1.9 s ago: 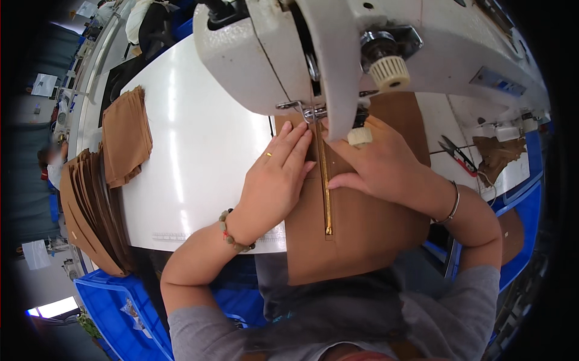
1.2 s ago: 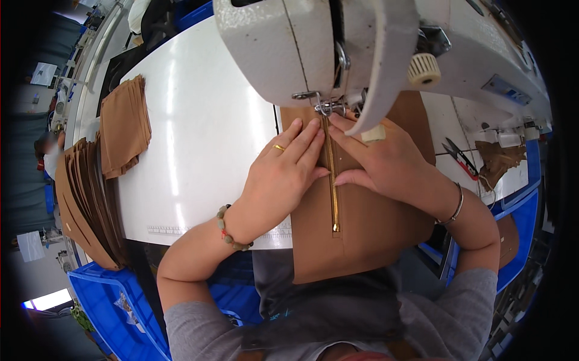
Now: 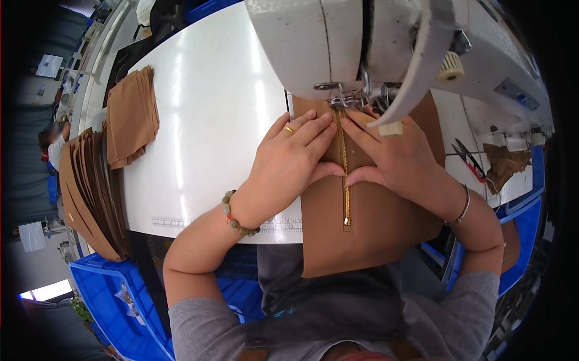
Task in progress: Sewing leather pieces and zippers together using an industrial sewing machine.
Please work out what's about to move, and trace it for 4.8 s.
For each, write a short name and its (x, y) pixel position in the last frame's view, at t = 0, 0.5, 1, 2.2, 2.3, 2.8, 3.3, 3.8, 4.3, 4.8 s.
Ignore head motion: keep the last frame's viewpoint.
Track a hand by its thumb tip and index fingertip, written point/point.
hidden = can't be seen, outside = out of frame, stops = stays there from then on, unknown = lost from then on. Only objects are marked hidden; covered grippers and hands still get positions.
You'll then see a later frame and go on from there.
brown leather panel with gold zipper: (360, 161) (360, 156) (360, 150) (366, 150) (367, 149) (369, 149) (368, 151) (367, 152) (368, 151) (383, 145)
left hand: (334, 173)/(332, 123) (333, 168)/(331, 118) (336, 163)/(330, 116) (334, 185)/(336, 140) (334, 185)/(335, 138) (302, 169)/(307, 137) (306, 215)/(306, 205) (328, 213)/(340, 194) (330, 225)/(341, 209) (348, 217)/(343, 209)
right hand: (351, 181)/(352, 129) (350, 177)/(354, 131) (349, 175)/(348, 116) (353, 191)/(350, 140) (354, 191)/(351, 141) (353, 251)/(342, 213) (387, 238)/(361, 206) (400, 234)/(364, 202) (419, 239)/(381, 199) (450, 179)/(430, 163)

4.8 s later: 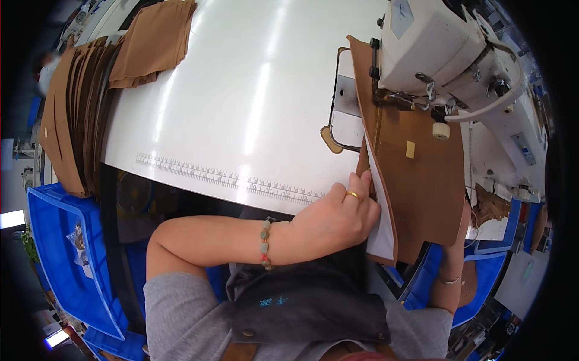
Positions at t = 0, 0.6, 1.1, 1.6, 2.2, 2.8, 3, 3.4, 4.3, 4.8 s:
brown leather panel with gold zipper: (400, 152) (401, 151) (397, 149) (388, 149) (389, 148) (389, 144) (388, 144) (388, 143) (396, 119) (397, 119)
left hand: (354, 206)/(352, 197) (354, 209)/(350, 199) (349, 212)/(352, 195) (326, 232)/(349, 210) (318, 177)/(330, 153) (343, 202)/(357, 148) (342, 204)/(359, 145) (346, 205)/(360, 145) (353, 169)/(366, 109) (352, 170)/(362, 123)
right hand: (444, 201)/(429, 183) (420, 188)/(411, 172) (442, 158)/(445, 140) (369, 215)/(363, 185) (362, 224)/(360, 193) (354, 205)/(374, 154) (354, 209)/(372, 152) (357, 212)/(372, 150) (363, 173)/(379, 133) (366, 177)/(379, 143)

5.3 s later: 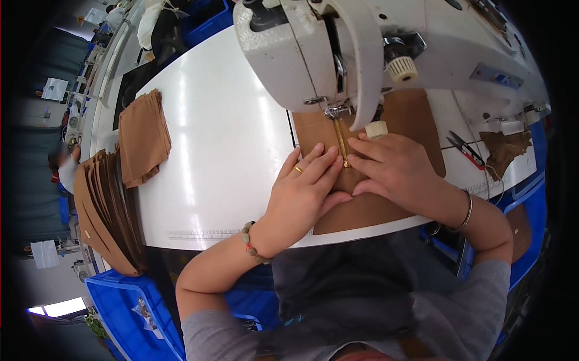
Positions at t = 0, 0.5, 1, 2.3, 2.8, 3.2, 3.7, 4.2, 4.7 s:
brown leather panel with gold zipper: (361, 117) (358, 108) (355, 102) (353, 100) (353, 101) (352, 99) stops
left hand: (344, 199)/(339, 160) (341, 181)/(334, 143) (337, 164)/(331, 131) (342, 170)/(331, 132) (344, 171)/(333, 137) (341, 160)/(332, 128) (338, 155)/(330, 126) (338, 153)/(330, 125) (344, 154)/(336, 123)
right hand: (361, 192)/(354, 158) (358, 178)/(355, 146) (353, 161)/(355, 137) (354, 155)/(351, 130) (356, 170)/(347, 131) (355, 162)/(350, 125) (353, 157)/(349, 122) (352, 155)/(351, 126) unknown

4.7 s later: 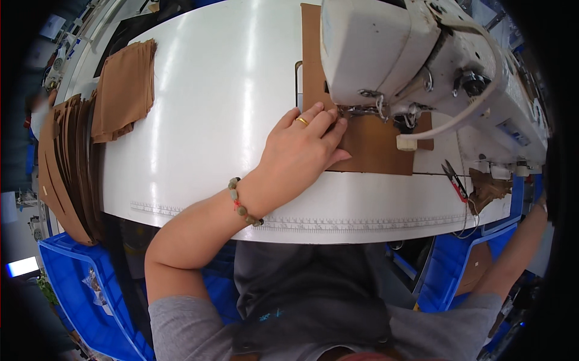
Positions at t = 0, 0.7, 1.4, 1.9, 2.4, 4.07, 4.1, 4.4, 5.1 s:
brown leather panel with gold zipper: (366, 99) (368, 99) (368, 98) (365, 110) (388, 157) (390, 148) (389, 148) (389, 146) (388, 143)
left hand: (342, 154)/(342, 121) (343, 153)/(342, 120) (343, 151)/(342, 119) (349, 207)/(351, 192) (343, 247)/(338, 219) (332, 182)/(331, 125) (332, 182)/(331, 125) (333, 181)/(330, 124) (334, 176)/(329, 119)
right hand: (529, 162)/(531, 159) (542, 163)/(538, 154) (540, 178)/(540, 170) (433, 142)/(425, 127) (355, 241)/(353, 222) (344, 176)/(350, 143) (344, 176)/(350, 143) (344, 174)/(351, 143) (343, 169)/(354, 143)

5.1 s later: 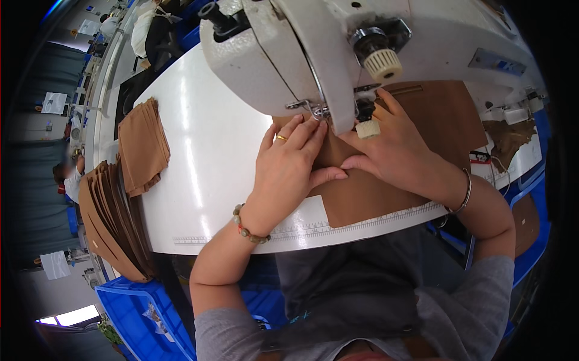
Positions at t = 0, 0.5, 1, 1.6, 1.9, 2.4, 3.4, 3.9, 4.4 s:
brown leather panel with gold zipper: (385, 126) (386, 127) (388, 129) (389, 123) (392, 119) (394, 120) (385, 155) (385, 204) (383, 209)
red-handled thread snips: (479, 157) (479, 157) (479, 157) (479, 157) (479, 157) (479, 157) (530, 169) (373, 152) (364, 127)
left hand: (341, 176)/(318, 123) (341, 173)/(321, 120) (342, 175)/(321, 122) (339, 168)/(320, 120) (327, 163)/(322, 124) (324, 168)/(324, 124) (326, 207)/(340, 184) (331, 251)/(345, 231) (332, 252)/(347, 237)
right hand: (348, 166)/(352, 137) (386, 82)/(372, 78) (378, 95)/(387, 101) (352, 172)/(367, 163) (262, 201)/(299, 90) (270, 225)/(262, 176) (531, 173)/(530, 166) (382, 156)/(377, 143) (373, 130)/(364, 124)

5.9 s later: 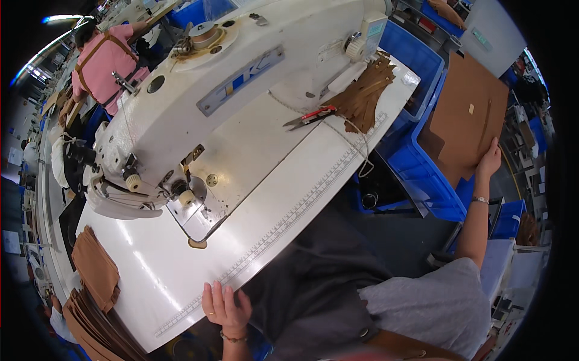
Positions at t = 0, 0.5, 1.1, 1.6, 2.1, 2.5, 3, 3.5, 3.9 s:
brown leather panel with gold zipper: (466, 116) (443, 141) stops
brown zipper strip: hidden hidden (402, 88) (291, 219) (258, 221) (248, 223) (252, 238) stops
left hand: (237, 291)/(226, 285) (236, 290)/(227, 283) (231, 286)/(218, 273) (190, 194)/(186, 190) (193, 214)/(189, 190) (181, 205)/(178, 186) (117, 255)/(113, 255) (114, 284)/(111, 283) (100, 276)/(100, 278)
right hand: (492, 138)/(485, 142) (404, 94)/(402, 87) (402, 71)/(400, 63) (278, 205)/(262, 206) (244, 210)/(225, 212) stops

